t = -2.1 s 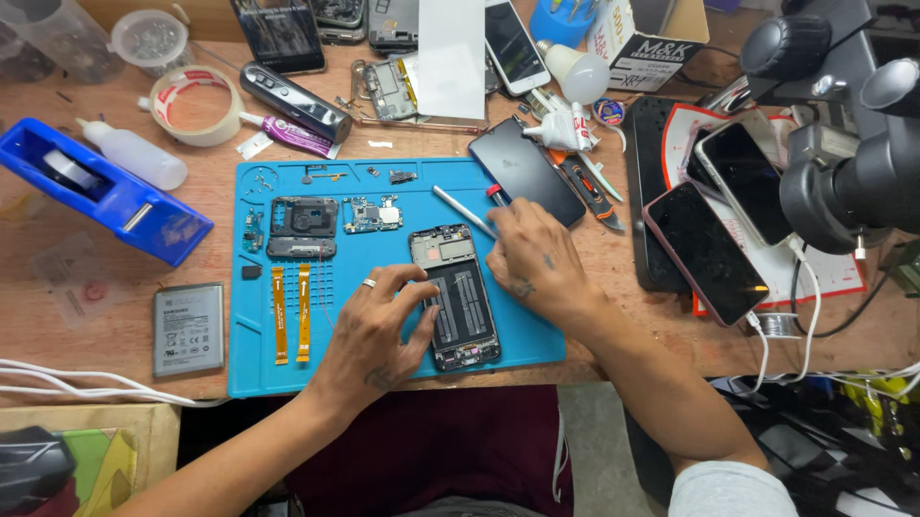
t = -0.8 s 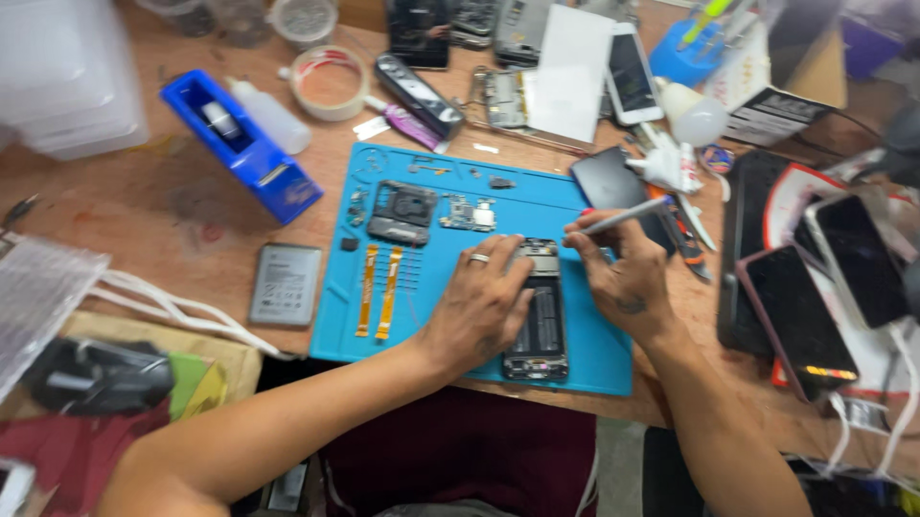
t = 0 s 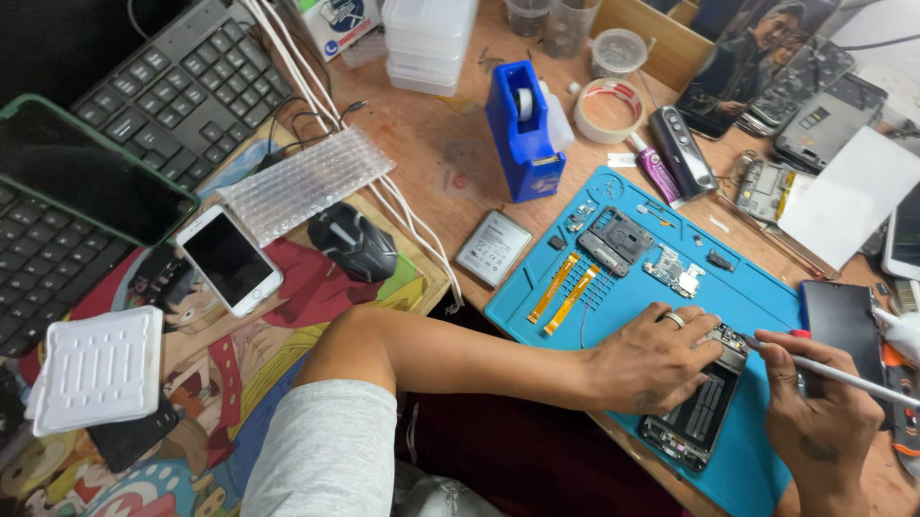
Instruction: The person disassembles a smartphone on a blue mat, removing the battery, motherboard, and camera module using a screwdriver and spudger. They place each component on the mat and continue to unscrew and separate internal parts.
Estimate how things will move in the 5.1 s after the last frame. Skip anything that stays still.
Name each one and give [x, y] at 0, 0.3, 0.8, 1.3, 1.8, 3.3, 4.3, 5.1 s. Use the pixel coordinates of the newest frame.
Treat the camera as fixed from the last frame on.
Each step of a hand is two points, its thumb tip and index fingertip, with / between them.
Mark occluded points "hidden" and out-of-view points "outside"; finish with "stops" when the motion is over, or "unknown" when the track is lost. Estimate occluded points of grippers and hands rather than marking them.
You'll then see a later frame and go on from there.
silver craft knife: [837, 376] [843, 364] [848, 368] [840, 383] [907, 401] outside [873, 420] [827, 388]
opened smartphone chassis: [699, 398] [708, 393] [722, 393] [732, 398] [730, 394] stops
dark blue phone back cover: [842, 333] [842, 333] [842, 333] [842, 333] [854, 334] outside outside outside
red-capped precision screwdriver: [879, 372] [879, 372] [879, 372] [879, 372] [879, 372] [879, 372] [879, 372] [846, 405]
left hand: [696, 380]/[711, 345] [701, 378]/[714, 346] [717, 378]/[733, 344] [723, 381]/[742, 349] stops
right hand: [772, 346]/[780, 345] [785, 338]/[783, 328] [786, 340]/[790, 328] [799, 342]/[805, 324] [876, 371]/outside outside [834, 343]/[840, 332] [853, 372]/[866, 362]

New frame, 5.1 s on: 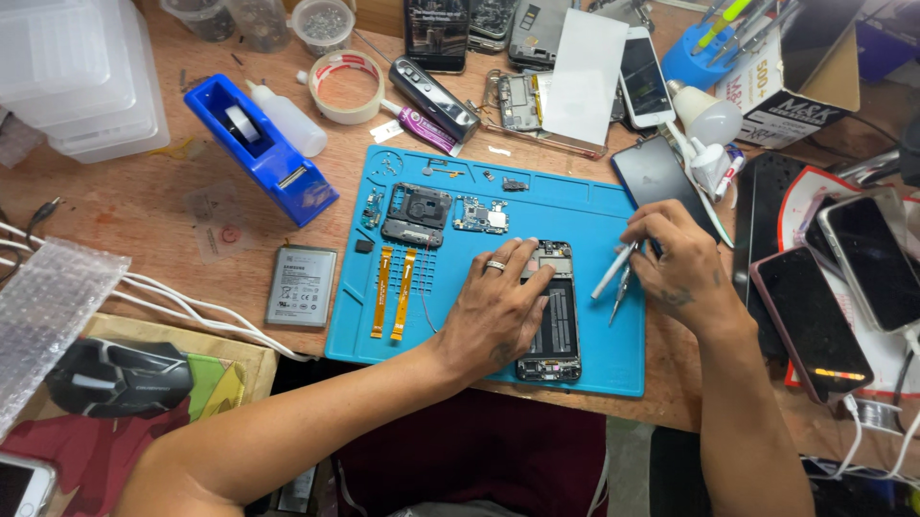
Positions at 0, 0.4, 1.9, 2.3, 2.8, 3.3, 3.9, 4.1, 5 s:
silver craft knife: [614, 269] [645, 245] [626, 239] [628, 233] [629, 228] [630, 226] [623, 236] [621, 239] [615, 242]
red-capped precision screwdriver: [624, 281] [612, 299] stops
small black camera module: hidden hidden hidden hidden [563, 247] [563, 248] [555, 259] [552, 265] [547, 267]
left hand: [541, 304]/[544, 269] [543, 303]/[547, 268] [542, 302]/[546, 266] [542, 302]/[546, 266] [541, 301]/[546, 265] [543, 301]/[547, 264] [551, 288]/[543, 245] [545, 282]/[544, 259] [541, 280]/[534, 268]
right hand: [624, 247]/[628, 235] [599, 244]/[582, 229] [577, 247]/[576, 240] [580, 247]/[577, 240] [590, 238]/[585, 235] [590, 236]/[586, 232] [592, 250]/[588, 244] [590, 253]/[586, 247] [585, 256]/[581, 250]

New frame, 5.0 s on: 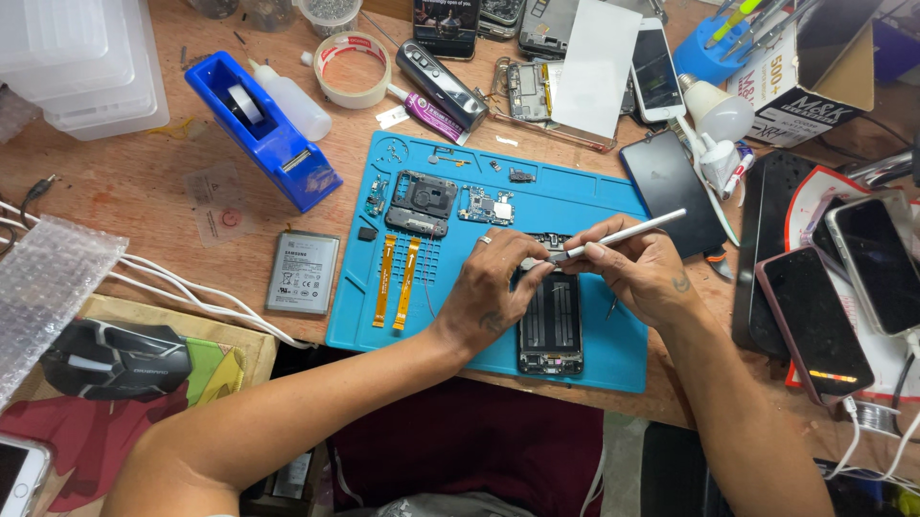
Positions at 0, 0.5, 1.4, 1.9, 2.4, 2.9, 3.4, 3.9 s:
silver craft knife: [625, 234] [650, 224] [647, 224] [658, 225] [645, 224] [645, 228] [644, 267] [642, 273]
small black camera module: [555, 258] hidden hidden [360, 250] stops
left hand: [548, 271]/[542, 259] [549, 266]/[546, 257] [355, 246]/[347, 247] [345, 240]/[342, 241] [545, 280]/[542, 254] [565, 276]/[564, 227] stops
right hand: [594, 248]/[590, 242] [624, 230]/[614, 222] [612, 229]/[605, 223] [617, 231]/[610, 224] [605, 233]/[603, 223] [595, 241]/[599, 234] [589, 265]/[599, 255] [593, 266]/[599, 257]

